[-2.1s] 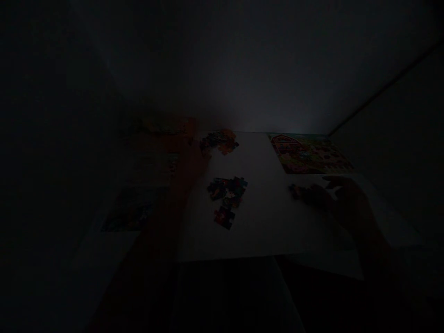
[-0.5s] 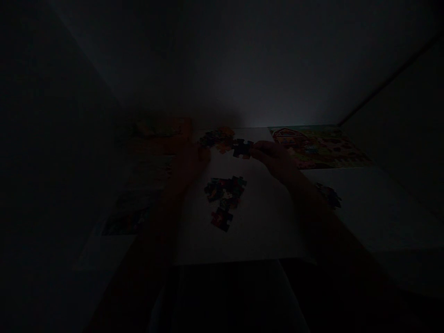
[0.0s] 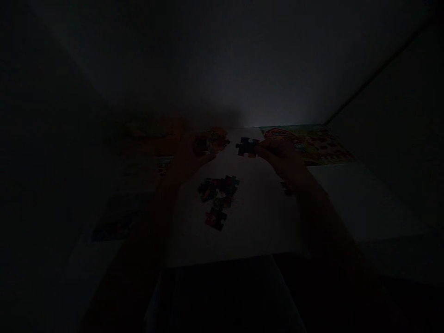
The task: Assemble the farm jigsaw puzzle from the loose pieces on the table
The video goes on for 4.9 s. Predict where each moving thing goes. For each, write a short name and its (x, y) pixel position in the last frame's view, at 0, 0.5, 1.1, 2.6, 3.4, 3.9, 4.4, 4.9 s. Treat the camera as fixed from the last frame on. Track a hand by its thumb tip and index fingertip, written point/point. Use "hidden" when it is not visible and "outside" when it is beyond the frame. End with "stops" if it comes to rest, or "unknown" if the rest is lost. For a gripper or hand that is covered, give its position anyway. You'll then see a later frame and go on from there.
dark jigsaw piece: (248, 147) (320, 188) hidden hidden hidden hidden hidden hidden
blue and pink jigsaw piece: (201, 145) (232, 158) (241, 163) hidden hidden hidden hidden hidden
orange and dark blue jigsaw piece: hidden hidden hidden (224, 159) (229, 185) (229, 185) (229, 185) hidden
blue patterned jigsaw piece: hidden hidden hidden hidden (201, 154) (226, 153) (232, 151) (290, 147)
left hand: (215, 155)/(209, 138) (233, 170)/(226, 151) (234, 165)/(228, 150) (221, 147)/(216, 160) (205, 159)/(197, 148) (224, 163)/(224, 140) (222, 162)/(222, 139) (226, 161)/(226, 138)
right hand: (254, 148)/(256, 154) (327, 185)/(330, 191) (244, 167)/(246, 173) (227, 158)/(232, 158) (229, 161)/(234, 162) (229, 150)/(233, 154) (234, 146)/(240, 152) (293, 146)/(295, 154)

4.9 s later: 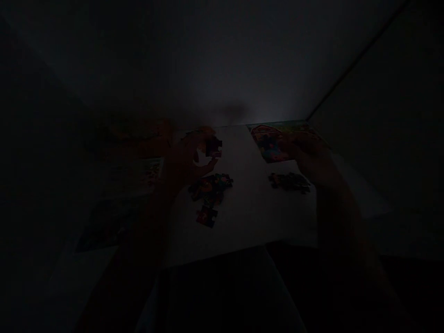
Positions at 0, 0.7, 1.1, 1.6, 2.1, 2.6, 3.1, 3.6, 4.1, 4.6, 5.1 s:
dark purple jigsaw piece: (214, 147) (229, 164) hidden hidden hidden hidden hidden hidden hidden hidden hidden
dark red jigsaw piece: hidden hidden hidden (213, 143) (216, 155) hidden hidden hidden hidden hidden hidden
orange, blue and red jigsaw piece: hidden hidden hidden hidden (203, 148) (203, 148) (203, 148) (203, 150) (203, 146) (207, 155) (208, 171)
left hand: (213, 159)/(212, 137) (233, 178)/(228, 151) (181, 128)/(180, 132) (189, 140)/(186, 143) (190, 147)/(187, 149) (188, 148)/(184, 148) (188, 147)/(185, 148) (186, 147)/(185, 149) (183, 144)/(184, 148) (184, 145)/(183, 150) (186, 153)/(182, 141)
right hand: (274, 142)/(277, 149) (231, 169)/(234, 172) (213, 155)/(217, 152) (210, 154)/(212, 137) (218, 165)/(211, 149) (208, 157)/(213, 146) (206, 155)/(212, 144) (199, 153)/(204, 143) (209, 153)/(205, 148) (209, 155)/(213, 151) (211, 161)/(213, 161)

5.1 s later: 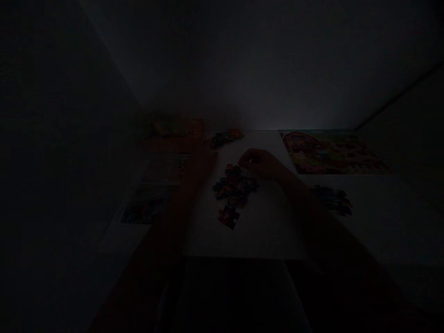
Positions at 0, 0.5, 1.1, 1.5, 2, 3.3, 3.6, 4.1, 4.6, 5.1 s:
purple and pink jigsaw piece: hidden hidden hidden hidden (238, 153) (243, 144) (249, 137) (249, 138) (249, 138) (227, 174)
navy blue jigsaw piece: hidden hidden hidden hidden hidden (228, 145) (224, 140) (222, 139) (222, 138) (232, 147)
left hand: (215, 152)/(212, 140) (219, 150)/(214, 147) (224, 152)/(219, 147) (227, 155)/(225, 149) (231, 159)/(229, 152) (228, 154)/(225, 139) (224, 149)/(222, 136) (221, 147)/(217, 136) (221, 146)/(218, 136) (231, 154)/(227, 141)
right hand: (238, 163)/(240, 163) (233, 178)/(233, 173) (237, 162)/(239, 160) (240, 160)/(241, 155) (236, 159)/(240, 152) (246, 152)/(248, 141) (249, 147)/(253, 135) (247, 150)/(254, 136) (246, 151)/(254, 135) (237, 160)/(241, 139)

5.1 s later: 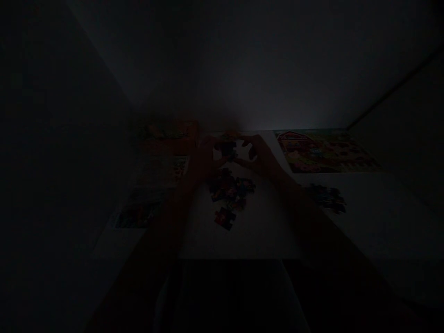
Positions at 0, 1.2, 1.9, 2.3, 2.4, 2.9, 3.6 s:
navy blue jigsaw piece: (227, 148) (332, 190) (289, 168) (231, 180) (227, 179) (224, 172) (226, 176)
dark multicoloured jigsaw piece: hidden (228, 154) (224, 144) (208, 134) stops
left hand: (227, 155)/(222, 143) (230, 161)/(226, 150) (224, 151)/(220, 137) (212, 141)/(206, 131) (213, 141)/(208, 131) stops
right hand: (232, 161)/(235, 140) (335, 199)/(341, 187) (289, 180)/(295, 166) (236, 191)/(234, 175) (235, 194)/(232, 175) (213, 180)/(219, 168) (286, 185)/(287, 167)

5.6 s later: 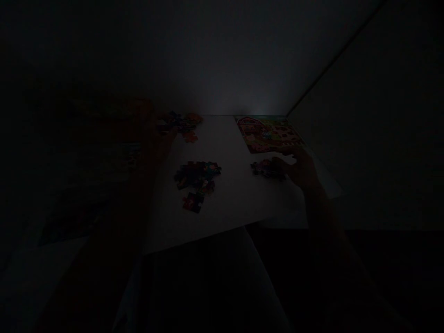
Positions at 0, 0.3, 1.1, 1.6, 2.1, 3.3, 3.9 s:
blue jigsaw piece: (277, 166) (210, 170) (196, 194) stops
dark mottled jigsaw piece: hidden hidden hidden hidden hidden (276, 169) (214, 168)
left hand: (182, 125)/(173, 117) (181, 129)/(172, 119) (179, 132)/(175, 121) (178, 133)/(174, 121) (180, 132)/(174, 122) (188, 129)/(170, 118) (181, 131)/(167, 110)
right hand: (271, 157)/(276, 154) (210, 180)/(210, 164) (197, 180)/(194, 165) (192, 178)/(191, 166) (193, 174)/(190, 163) (278, 163)/(278, 165) (216, 178)/(213, 164)

